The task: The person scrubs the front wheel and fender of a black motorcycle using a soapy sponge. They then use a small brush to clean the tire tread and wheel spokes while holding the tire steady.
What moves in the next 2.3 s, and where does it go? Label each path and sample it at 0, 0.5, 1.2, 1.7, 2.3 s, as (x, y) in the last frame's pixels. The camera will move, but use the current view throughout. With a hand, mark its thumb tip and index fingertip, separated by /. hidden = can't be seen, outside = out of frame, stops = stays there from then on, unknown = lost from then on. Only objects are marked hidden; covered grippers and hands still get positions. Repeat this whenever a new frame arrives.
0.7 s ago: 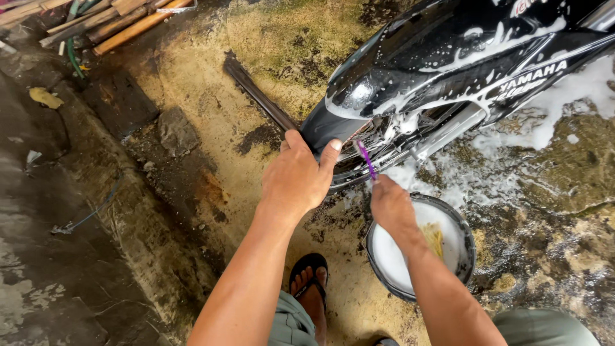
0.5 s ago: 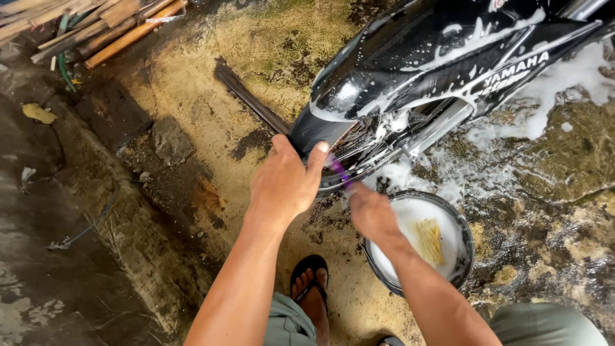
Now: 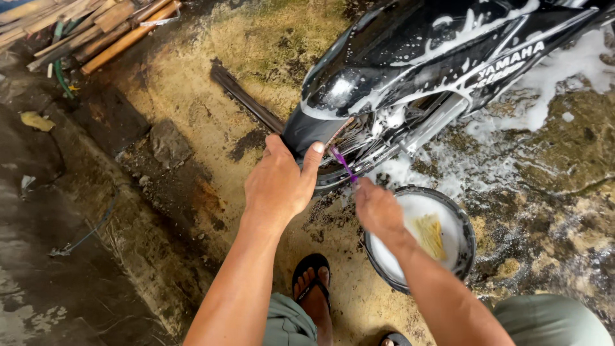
purple toothbrush: (345, 166) (373, 159) (366, 160) (345, 168) (369, 158)
left hand: (312, 143)/(277, 147) (307, 139)/(273, 139) (305, 137)/(271, 136) stops
right hand: (383, 179)/(390, 177) (374, 182)/(373, 186) (378, 169)/(384, 172) (341, 188)/(334, 194) (373, 178)/(372, 182)

